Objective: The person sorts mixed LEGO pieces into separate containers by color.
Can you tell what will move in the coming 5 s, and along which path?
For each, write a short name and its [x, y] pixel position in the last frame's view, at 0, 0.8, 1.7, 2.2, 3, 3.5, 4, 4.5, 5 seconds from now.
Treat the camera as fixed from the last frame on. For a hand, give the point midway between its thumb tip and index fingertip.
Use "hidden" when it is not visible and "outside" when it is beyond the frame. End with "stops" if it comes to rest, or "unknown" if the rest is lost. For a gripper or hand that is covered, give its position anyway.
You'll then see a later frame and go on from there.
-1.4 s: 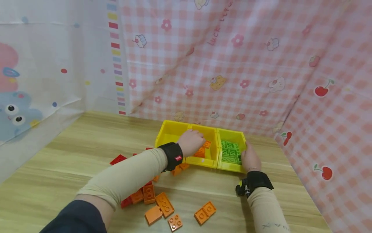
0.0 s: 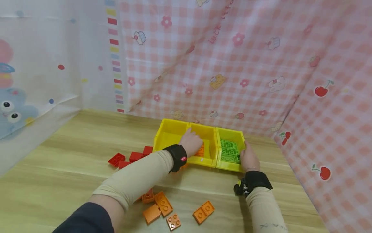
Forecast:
long orange brick: [163, 203] [164, 205] [196, 161] [201, 135] hidden hidden [197, 138] stops
orange rectangular brick: [148, 195] [148, 195] [148, 195] [148, 195] [148, 195] [148, 195] [148, 195] [148, 196] [173, 186]
left hand: [196, 146] [162, 195] [189, 159] [196, 134] [196, 134] [195, 135] [189, 157] [150, 189] [171, 182]

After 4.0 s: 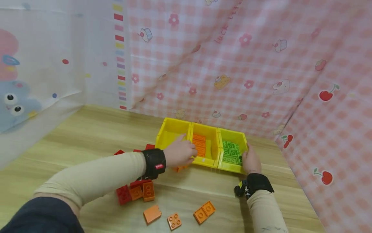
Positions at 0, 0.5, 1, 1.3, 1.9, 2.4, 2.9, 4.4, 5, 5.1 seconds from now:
orange rectangular brick: [148, 191] [149, 194] [175, 186] [199, 158] [213, 146] [211, 153] stops
small orange square brick: [136, 193] [136, 193] [136, 193] [136, 193] hidden hidden hidden [166, 180] hidden hidden
left hand: [192, 156] [151, 188] [173, 181] [196, 158] [209, 147] [208, 150] [207, 149] [168, 179] [195, 150] [194, 150]

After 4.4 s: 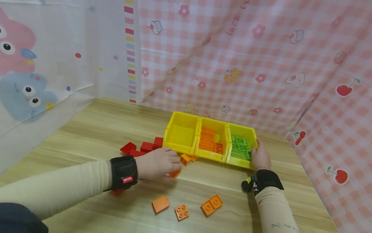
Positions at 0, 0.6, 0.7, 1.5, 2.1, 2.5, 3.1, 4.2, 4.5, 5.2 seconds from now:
smooth-sided orange brick: [161, 205] [161, 205] [161, 205] [161, 205] [163, 204] [167, 203] [215, 144] [207, 140] stops
left hand: [176, 173] [203, 145] [202, 145] [192, 167] [164, 199] [169, 199] [211, 144] [201, 145] [192, 175] [185, 208]

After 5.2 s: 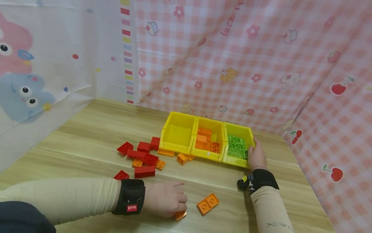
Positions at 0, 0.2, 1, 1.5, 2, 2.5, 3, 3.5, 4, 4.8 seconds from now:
orange four-stud brick: [181, 215] [192, 192] [209, 145] hidden hidden hidden hidden hidden hidden hidden
orange square brick: [204, 207] [204, 207] [204, 207] [204, 207] [205, 207] [205, 206] [203, 162] [204, 140] hidden hidden
left hand: [181, 206] [190, 187] [205, 144] [206, 150] [206, 194] [206, 202] [201, 161] [200, 141] [201, 143] [213, 198]

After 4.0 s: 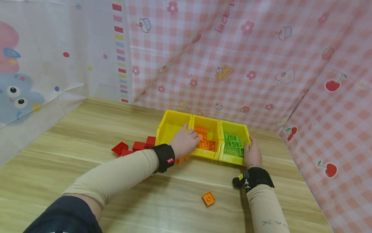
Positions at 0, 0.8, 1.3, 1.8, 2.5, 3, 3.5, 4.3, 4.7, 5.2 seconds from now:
orange square brick: [209, 199] [210, 201] [210, 187] [206, 138] hidden hidden hidden hidden hidden hidden
chunky orange brick: [180, 160] [180, 160] [180, 160] [180, 160] [180, 160] [180, 160] [180, 160] [177, 159] [212, 133] [211, 137]
left hand: [196, 142] [209, 196] [209, 180] [205, 142] [169, 126] [165, 125] stops

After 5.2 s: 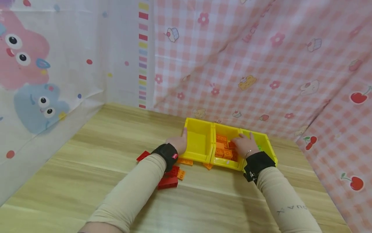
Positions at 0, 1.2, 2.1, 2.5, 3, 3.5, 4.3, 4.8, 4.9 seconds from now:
small flat orange piece: [208, 166] [207, 165] [212, 174] [225, 140] [219, 137] hidden hidden hidden hidden
orange studded plate: [181, 175] [181, 175] [181, 175] [181, 175] [181, 175] [181, 175] [189, 172] [190, 162] [190, 162]
red brick: [174, 171] [174, 171] [174, 171] [174, 171] [174, 171] [174, 171] [180, 170] [187, 169] [187, 169]
right hand: [229, 143] [208, 168] [211, 171] [220, 142] [216, 137] [212, 137] [187, 171] [196, 167] [197, 167]

